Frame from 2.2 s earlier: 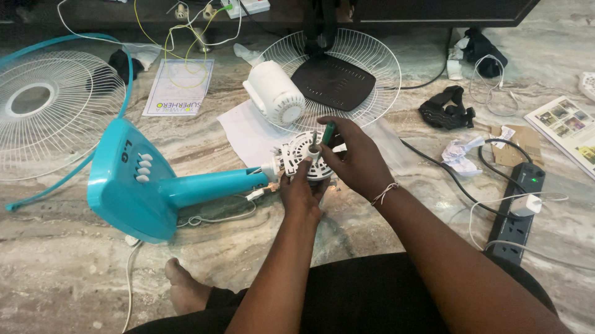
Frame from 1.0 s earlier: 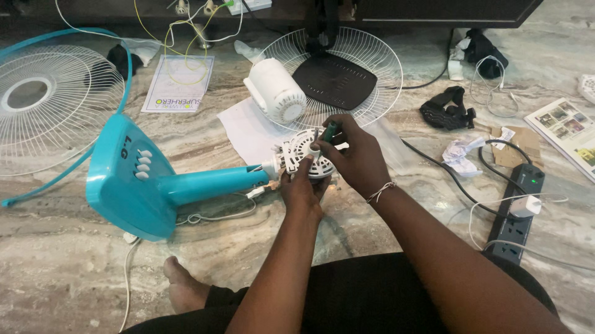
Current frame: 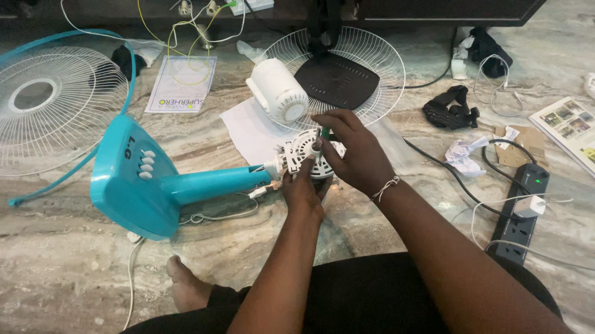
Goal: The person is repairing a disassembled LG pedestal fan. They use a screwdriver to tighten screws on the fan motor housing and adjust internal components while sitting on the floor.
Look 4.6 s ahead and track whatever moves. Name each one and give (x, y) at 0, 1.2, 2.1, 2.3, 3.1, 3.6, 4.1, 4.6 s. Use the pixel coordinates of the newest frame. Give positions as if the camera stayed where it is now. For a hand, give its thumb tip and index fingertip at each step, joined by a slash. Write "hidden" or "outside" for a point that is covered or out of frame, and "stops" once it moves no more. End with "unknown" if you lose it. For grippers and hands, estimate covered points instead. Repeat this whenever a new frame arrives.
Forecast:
green-handled screwdriver: (324, 136) (320, 136) (317, 146) (316, 145) (313, 138) (313, 144) (314, 143) (321, 139)
right hand: (316, 143)/(312, 119) (312, 142)/(304, 121) (316, 140)/(301, 122) (315, 138)/(307, 122) (307, 141)/(301, 123) (307, 140)/(298, 122) (315, 142)/(301, 117) (316, 140)/(318, 122)

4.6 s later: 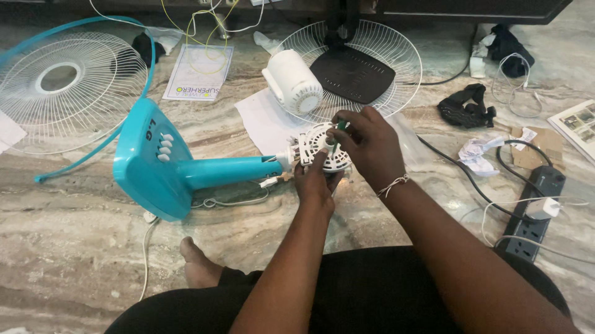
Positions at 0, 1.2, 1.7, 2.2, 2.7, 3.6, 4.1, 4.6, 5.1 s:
teal fan body with white motor: (227, 171) (227, 172) (227, 171) (235, 174) (237, 179) (255, 161) (236, 159) (220, 163) (219, 166)
green-handled screwdriver: (338, 133) (336, 141) (338, 139) (391, 124) (367, 160) (360, 152) (356, 148) (364, 136) (323, 184)
left hand: (323, 150)/(312, 151) (327, 151)/(315, 151) (326, 153)/(316, 152) (329, 160)/(324, 159) (329, 172)/(325, 163) (263, 170)/(251, 168) (324, 178)/(322, 123) (321, 180)/(303, 120) (322, 179)/(303, 120)
right hand: (333, 134)/(336, 115) (335, 138)/(325, 119) (341, 138)/(333, 118) (376, 120)/(379, 106) (346, 163)/(355, 152) (338, 144)/(348, 142) (335, 148)/(342, 146) (340, 139)/(362, 132) (322, 196)/(322, 188)

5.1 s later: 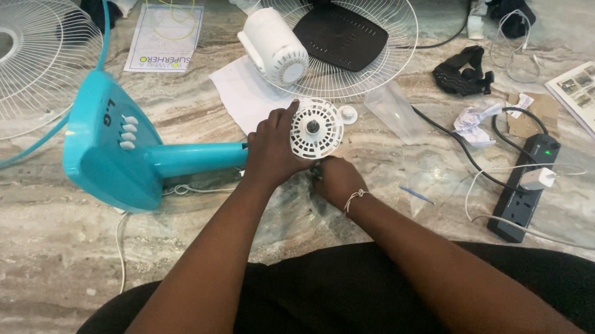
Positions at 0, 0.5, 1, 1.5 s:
green-handled screwdriver: (318, 170) (347, 161) (336, 101) (329, 98)
right hand: (318, 183)/(317, 174) (347, 176)/(353, 172) (318, 112)/(322, 109) (318, 114)/(321, 113)

